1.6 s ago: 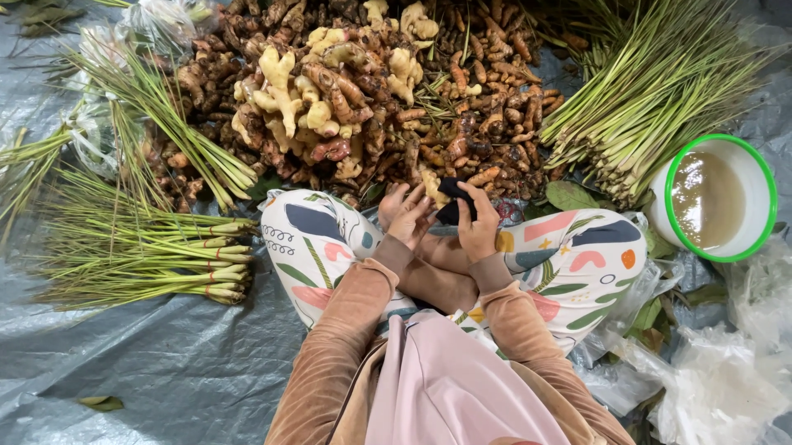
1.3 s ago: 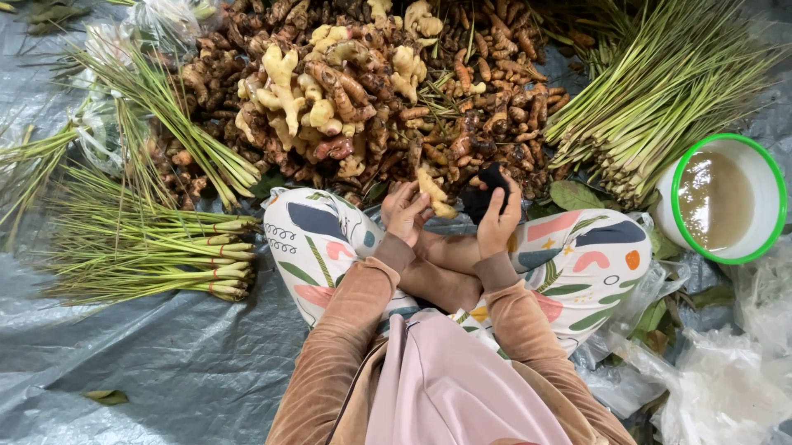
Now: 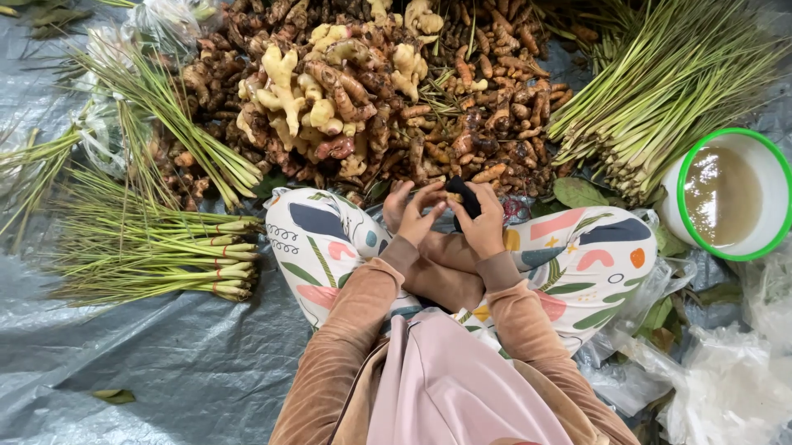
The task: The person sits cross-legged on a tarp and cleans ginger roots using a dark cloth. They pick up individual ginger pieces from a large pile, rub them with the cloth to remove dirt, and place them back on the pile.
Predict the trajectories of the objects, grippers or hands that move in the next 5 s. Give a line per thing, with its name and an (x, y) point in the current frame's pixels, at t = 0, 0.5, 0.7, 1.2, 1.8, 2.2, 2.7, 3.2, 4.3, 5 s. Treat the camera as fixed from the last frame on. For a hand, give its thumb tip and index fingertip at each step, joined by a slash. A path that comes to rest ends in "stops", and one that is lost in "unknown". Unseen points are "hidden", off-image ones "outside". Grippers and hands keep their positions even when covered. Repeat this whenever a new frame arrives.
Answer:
dark cloth: (463, 197) (439, 219) (489, 185) (444, 185) (452, 186) (483, 181) (460, 183) (497, 189) (457, 205) (435, 189)
pale yellow ginger piece: (450, 198) (433, 182) (441, 187) (443, 205) (444, 207) (458, 203) (449, 208) (459, 201) (428, 173) (415, 186)
left hand: (443, 205)/(444, 188) (417, 184)/(430, 182) (430, 196)/(435, 182) (439, 202)/(445, 191) (443, 206)/(451, 193) (448, 210)/(455, 199) (446, 209)/(454, 197) (445, 211)/(457, 200) (426, 197)/(424, 181) (424, 190)/(430, 187)
right hand: (449, 199)/(457, 183) (430, 216)/(435, 209) (505, 181)/(491, 177) (448, 186)/(443, 169) (454, 189)/(452, 171) (490, 181)/(490, 166) (464, 186)/(463, 170) (527, 183)/(510, 190) (450, 198)/(450, 188) (439, 202)/(431, 189)

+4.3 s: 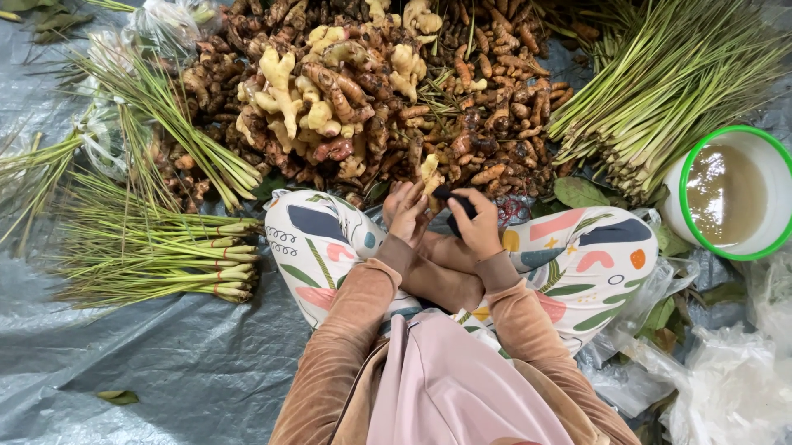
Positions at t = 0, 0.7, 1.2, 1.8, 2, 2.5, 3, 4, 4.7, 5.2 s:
dark cloth: (457, 208) (435, 192) (464, 183) (449, 185) (418, 196) (434, 206) (423, 186) (437, 201) (453, 216) (450, 217)
pale yellow ginger piece: (429, 176) (416, 189) (434, 192) (436, 203) (423, 181) (411, 190) (428, 213) (424, 195) (433, 199) (432, 200)
left hand: (427, 200)/(425, 183) (424, 193)/(431, 189) (435, 195)/(432, 185) (431, 198)/(435, 193) (422, 185)/(433, 180) (403, 185)/(418, 176) (412, 191)/(421, 182) (412, 191)/(425, 181) (423, 193)/(429, 183) (425, 190)/(429, 181)
right hand: (450, 201)/(450, 191) (439, 205)/(431, 192) (466, 197)/(457, 180) (460, 194)/(457, 171) (431, 207)/(423, 186) (453, 208)/(436, 197) (436, 207)/(423, 189) (439, 203)/(438, 186) (444, 203)/(448, 199) (439, 204)/(440, 198)

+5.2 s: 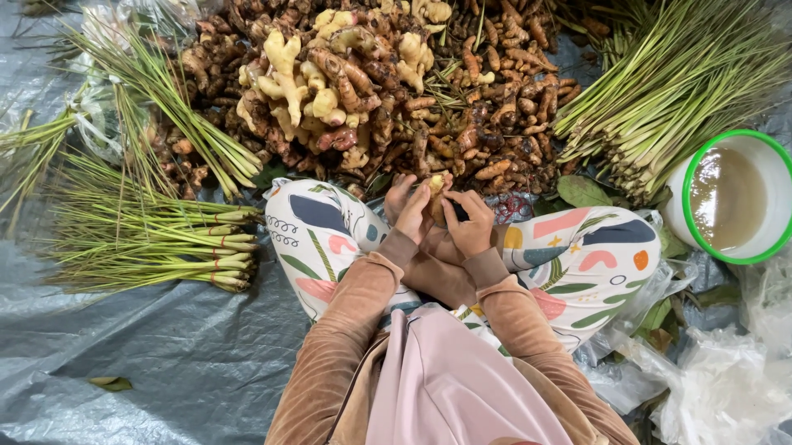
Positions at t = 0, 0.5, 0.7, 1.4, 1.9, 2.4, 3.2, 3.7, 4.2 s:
dark cloth: (455, 210) (444, 201) (449, 198) (432, 193) (479, 186) (489, 185) (526, 159) (532, 143) (537, 127)
pale yellow ginger piece: (436, 192) (427, 188) (431, 186) (430, 195) (430, 202) (447, 137) (441, 128) stops
knobbly brown ginger piece: hidden hidden hidden hidden hidden hidden hidden (502, 106) (533, 93)
left hand: (429, 181)/(432, 173) (422, 184)/(431, 176) (423, 182)/(435, 175) (419, 181)/(435, 177) (414, 174)/(427, 172) (446, 129)/(431, 116) (419, 138)/(430, 135) stops
right hand: (444, 197)/(446, 190) (438, 194)/(435, 192) (439, 197)/(446, 191) (436, 200)/(433, 183) (491, 186)/(487, 175) (502, 178)/(494, 172) (544, 157)/(536, 153) (496, 101)/(512, 104) (546, 105)/(544, 100)

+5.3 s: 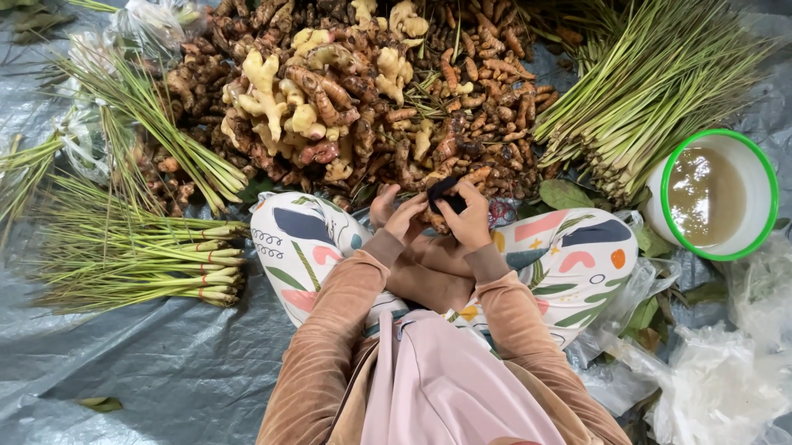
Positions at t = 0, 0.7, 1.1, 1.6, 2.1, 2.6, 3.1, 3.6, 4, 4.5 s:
dark cloth: (445, 194) (442, 189) (489, 191) (461, 198) (453, 204) (444, 197) (440, 189) (440, 191) (452, 207) (453, 201)
knobbly brown ginger piece: (436, 215) (431, 225) (456, 198) (434, 197) (425, 190) (428, 202) (428, 216) (425, 206) (433, 201) (430, 192)
left hand: (424, 206)/(425, 194) (428, 213)/(433, 204) (418, 195)/(432, 188) (411, 186)/(408, 179) (412, 187)/(406, 171) (435, 205)/(424, 193) (446, 224)/(439, 206) (434, 212)/(426, 194) (433, 221)/(428, 194) (421, 201)/(422, 193)
right hand: (437, 198)/(442, 194) (441, 191)/(437, 179) (508, 191)/(498, 179) (481, 194)/(473, 184) (445, 197)/(443, 206) (442, 198)/(448, 191) (439, 202)/(428, 191) (455, 201)/(441, 193) (460, 191)/(455, 190) (436, 199)/(444, 194)

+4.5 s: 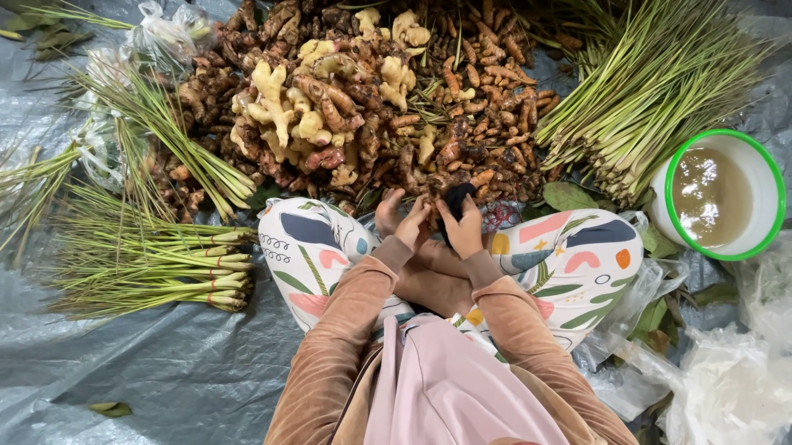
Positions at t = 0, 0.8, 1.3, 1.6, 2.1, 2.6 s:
dark cloth: (455, 201) (470, 203) (465, 200) (464, 194) (473, 193) (455, 191)
left hand: (425, 204)/(426, 196) (418, 196)/(398, 183) (425, 194)/(409, 185) (433, 200)/(414, 187) (442, 212)/(416, 176) (409, 187)/(398, 187)
right hand: (439, 199)/(447, 195) (476, 188)/(468, 190) (478, 189)/(466, 184) (468, 194)/(463, 179) (475, 191)/(470, 195) (461, 192)/(458, 187)

